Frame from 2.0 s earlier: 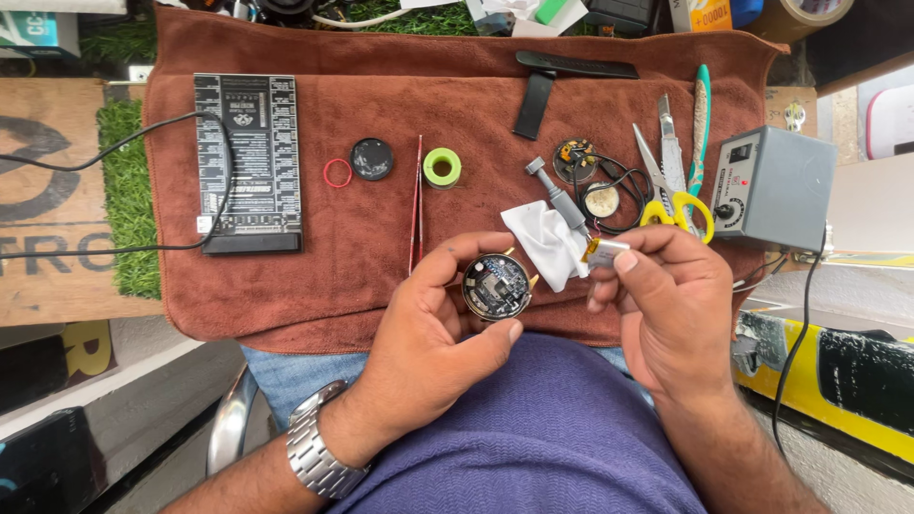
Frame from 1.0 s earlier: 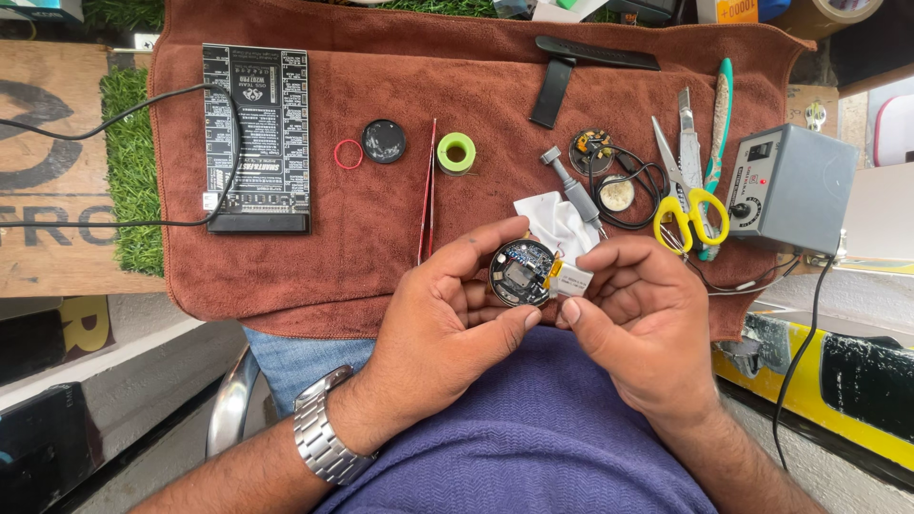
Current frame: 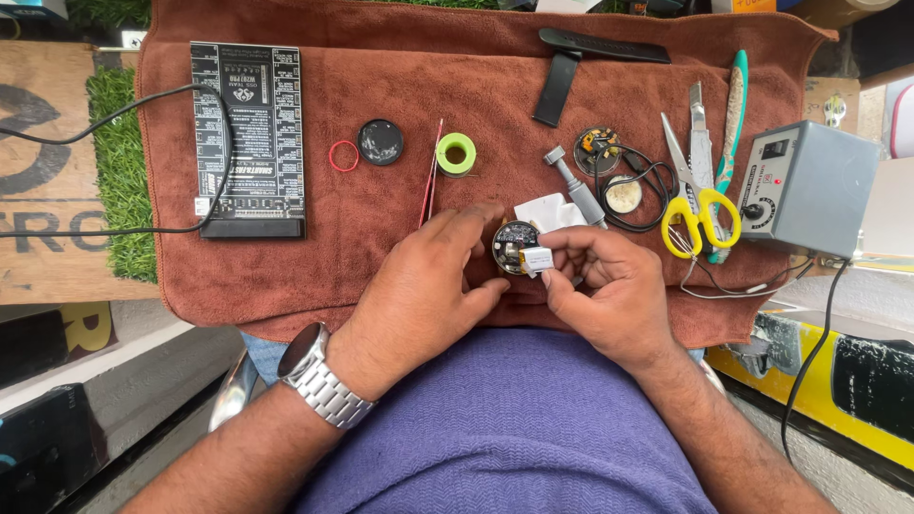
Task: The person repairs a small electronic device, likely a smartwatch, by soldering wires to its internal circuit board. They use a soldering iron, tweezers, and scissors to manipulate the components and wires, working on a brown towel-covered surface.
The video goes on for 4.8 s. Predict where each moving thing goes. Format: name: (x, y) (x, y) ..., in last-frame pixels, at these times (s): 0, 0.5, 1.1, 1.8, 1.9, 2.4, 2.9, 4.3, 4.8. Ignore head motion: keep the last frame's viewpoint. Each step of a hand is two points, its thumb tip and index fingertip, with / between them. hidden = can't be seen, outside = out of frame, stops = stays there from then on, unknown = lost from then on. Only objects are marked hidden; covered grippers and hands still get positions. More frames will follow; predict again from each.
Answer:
open round smartwatch body: (516, 247) (518, 250) (517, 248) (520, 247) (519, 247) (517, 250) (506, 257) (516, 264) (514, 271)
small silver battery: (536, 260) (526, 265) (543, 257) (522, 264) (522, 265) (493, 254) (457, 213) stops
left hand: (501, 289)/(499, 210) (488, 261)/(483, 241) (512, 282)/(503, 219) (512, 267)/(483, 207) (515, 267)/(485, 205) (481, 258)/(458, 176) (442, 218)/(415, 139) (445, 217)/(422, 140) (446, 218)/(423, 142)
right hand: (547, 276)/(544, 241) (538, 285)/(533, 248) (551, 279)/(554, 243) (540, 285)/(539, 249) (539, 285)/(539, 250) (532, 255)/(537, 246) (520, 260)/(531, 253) (523, 281)/(531, 264) (529, 278)/(538, 272)

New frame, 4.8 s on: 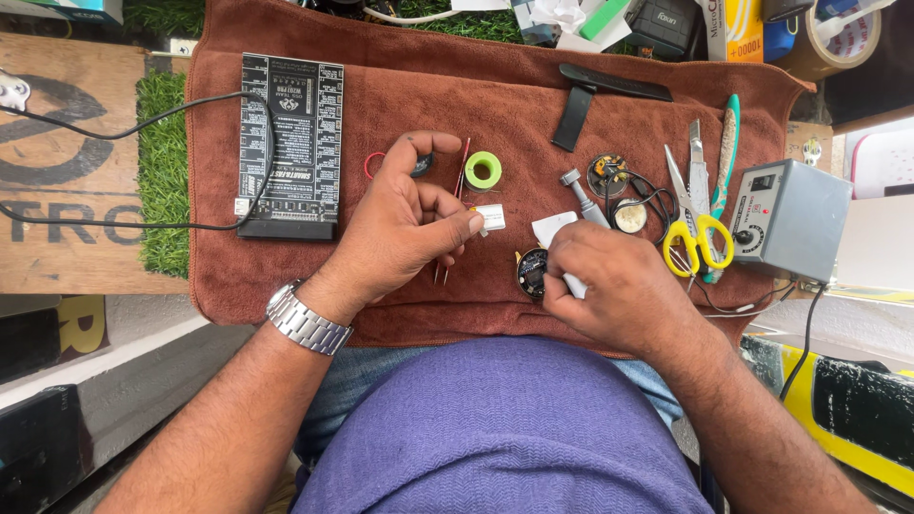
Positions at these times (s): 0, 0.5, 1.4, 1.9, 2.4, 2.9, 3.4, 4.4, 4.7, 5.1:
small silver battery: (488, 218) (503, 234) (541, 275) (549, 275) (549, 274) hidden hidden (544, 273) (540, 276) (547, 265)
left hand: (477, 220)/(455, 148) (492, 242)/(473, 162) (539, 280)/(521, 205) (529, 277)/(518, 206) (537, 299)/(525, 211) (545, 300)/(538, 211) (541, 301)/(541, 222) (541, 298)/(540, 223) (541, 300)/(541, 223) (549, 301)/(542, 227)
right hand: (552, 281)/(562, 275) (569, 261)/(580, 243) (556, 302)/(542, 241) (559, 283)/(550, 247) (563, 282)/(553, 259) (559, 289)/(549, 272) (556, 304)/(552, 285) (552, 272)/(552, 232) (548, 273)/(549, 233) (574, 274)/(571, 242)

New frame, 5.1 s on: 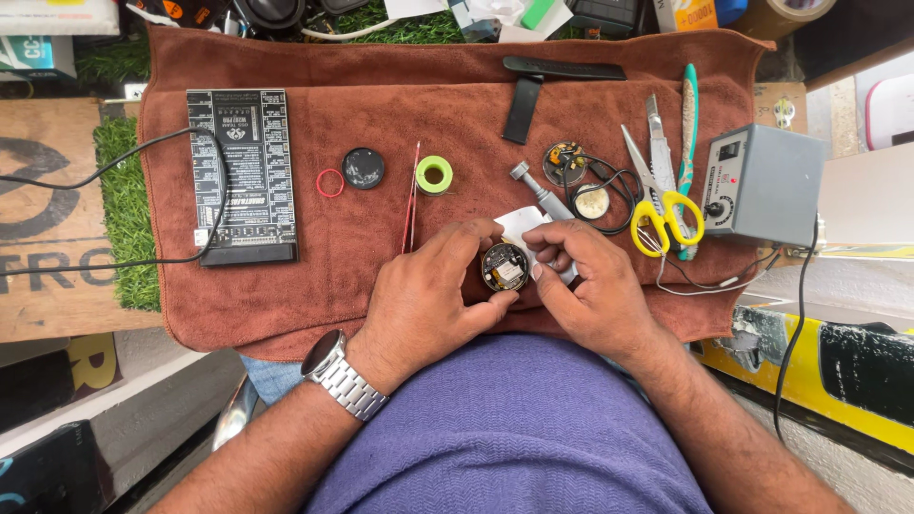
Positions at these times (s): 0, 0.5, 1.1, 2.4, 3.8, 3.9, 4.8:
red tweezers: (410, 204) (410, 204) (410, 204) (572, 277) (583, 263) stops
left hand: (511, 299)/(494, 227) (503, 297)/(502, 214) (506, 297)/(494, 232) (516, 319)/(504, 275) (502, 287)/(498, 233) stops
right hand: (538, 270)/(531, 239) (554, 260)/(546, 232) (539, 261)/(536, 237) (560, 274)/(523, 268) (537, 270)/(550, 264) stops

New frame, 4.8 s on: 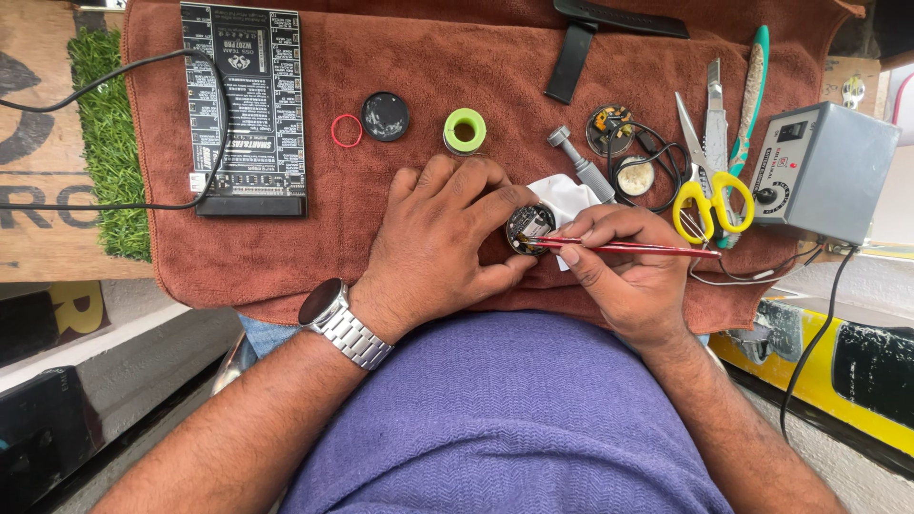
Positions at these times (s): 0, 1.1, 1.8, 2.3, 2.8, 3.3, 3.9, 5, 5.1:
red tweezers: (623, 247) (618, 245) (619, 246) (618, 244) (619, 246) (618, 248) (644, 249) (614, 267) (614, 267)
right hand: (568, 250)/(586, 244) (562, 248)/(578, 243) (566, 254)/(584, 244) (567, 247)/(584, 241) (569, 253)/(587, 244) (564, 251)/(578, 245) (596, 248)/(621, 235) (561, 259)/(584, 253) (562, 258)/(583, 256)

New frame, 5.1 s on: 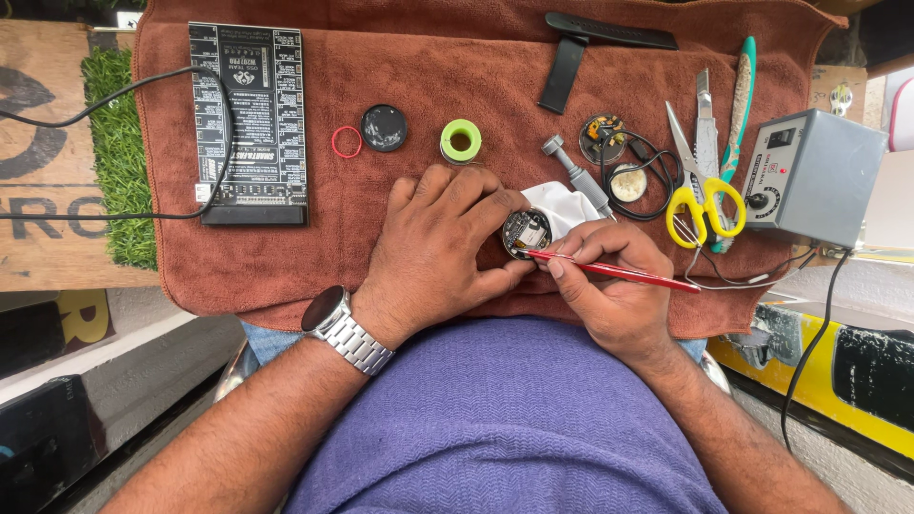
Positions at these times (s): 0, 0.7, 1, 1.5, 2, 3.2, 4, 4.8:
red tweezers: (608, 270) (609, 273) (612, 273) (609, 272) (619, 291) (617, 231) (625, 226) (610, 229)
right hand: (558, 262)/(578, 260) (557, 263)/(576, 263) (560, 266)/(581, 263) (557, 265)/(577, 262) (564, 271)/(579, 261) (553, 238)/(555, 233) (567, 236)/(571, 221) (549, 239)/(544, 227)

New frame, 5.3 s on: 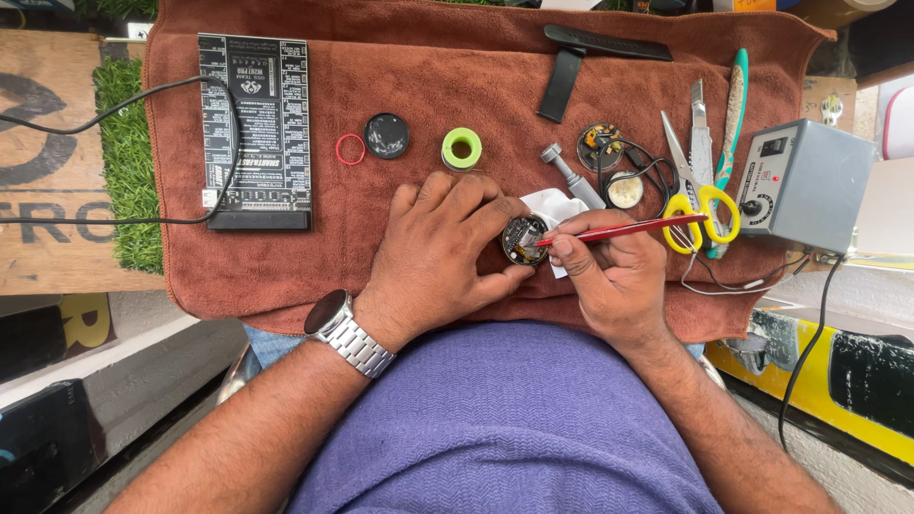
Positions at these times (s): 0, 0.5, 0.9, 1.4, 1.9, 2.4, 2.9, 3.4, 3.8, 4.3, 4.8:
red tweezers: (618, 231) (617, 234) (615, 234) (611, 245) (601, 250) (607, 235) stops
right hand: (562, 243)/(563, 232) (560, 242)/(558, 229) (561, 243)/(560, 229) (555, 253)/(554, 242) (552, 256)/(549, 246) (547, 245)/(546, 237) (547, 246)/(547, 238) (562, 249)/(563, 233) (555, 248)/(557, 235) stops

